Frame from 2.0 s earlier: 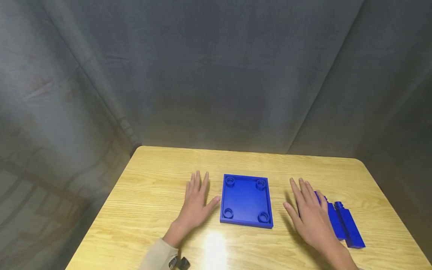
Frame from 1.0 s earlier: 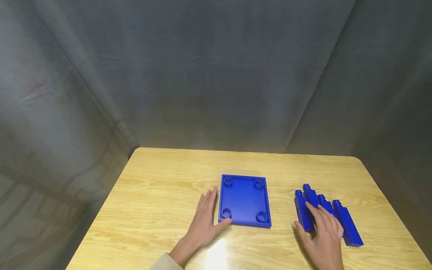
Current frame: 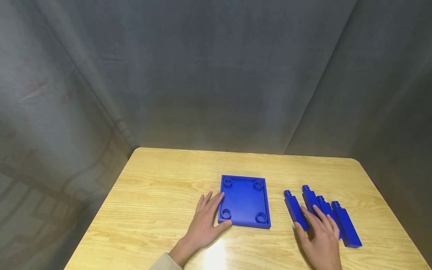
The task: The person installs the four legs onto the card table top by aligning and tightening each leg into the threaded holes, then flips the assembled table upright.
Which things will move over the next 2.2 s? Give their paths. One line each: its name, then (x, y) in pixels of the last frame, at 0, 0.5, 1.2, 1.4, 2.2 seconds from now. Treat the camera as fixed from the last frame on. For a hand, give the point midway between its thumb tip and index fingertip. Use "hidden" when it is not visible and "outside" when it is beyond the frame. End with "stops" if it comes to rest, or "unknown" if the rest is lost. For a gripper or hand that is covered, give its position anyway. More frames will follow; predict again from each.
right hand: (303, 219) (302, 221) (311, 217) (314, 220) (316, 211)

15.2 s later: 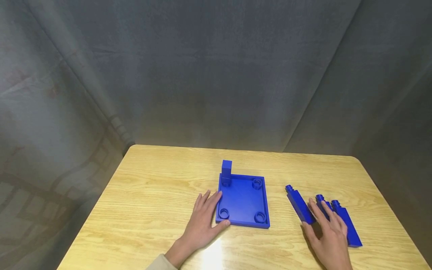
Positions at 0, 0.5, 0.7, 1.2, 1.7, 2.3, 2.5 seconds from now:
blue table leg: (300, 205) (301, 205) (301, 205) (301, 206) (306, 211) (303, 213) (301, 211)
right hand: (312, 213) (312, 216) (314, 217) (320, 215) (327, 219) (324, 218) (321, 214)

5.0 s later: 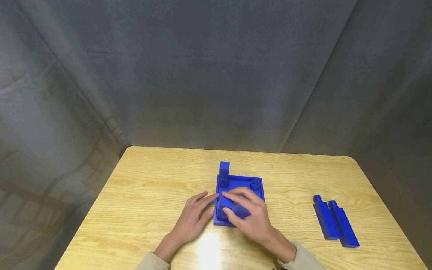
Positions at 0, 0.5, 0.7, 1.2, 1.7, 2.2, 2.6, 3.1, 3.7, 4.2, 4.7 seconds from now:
blue table leg: (225, 205) (245, 187) (252, 179) (261, 175) (259, 175) (259, 175) (258, 175) (259, 175) (255, 177) (256, 176) (258, 175)
right hand: (226, 203) (250, 179) (259, 172) (268, 166) (263, 167) (263, 167) (266, 167) (265, 170) (263, 166) (263, 171) (267, 168)

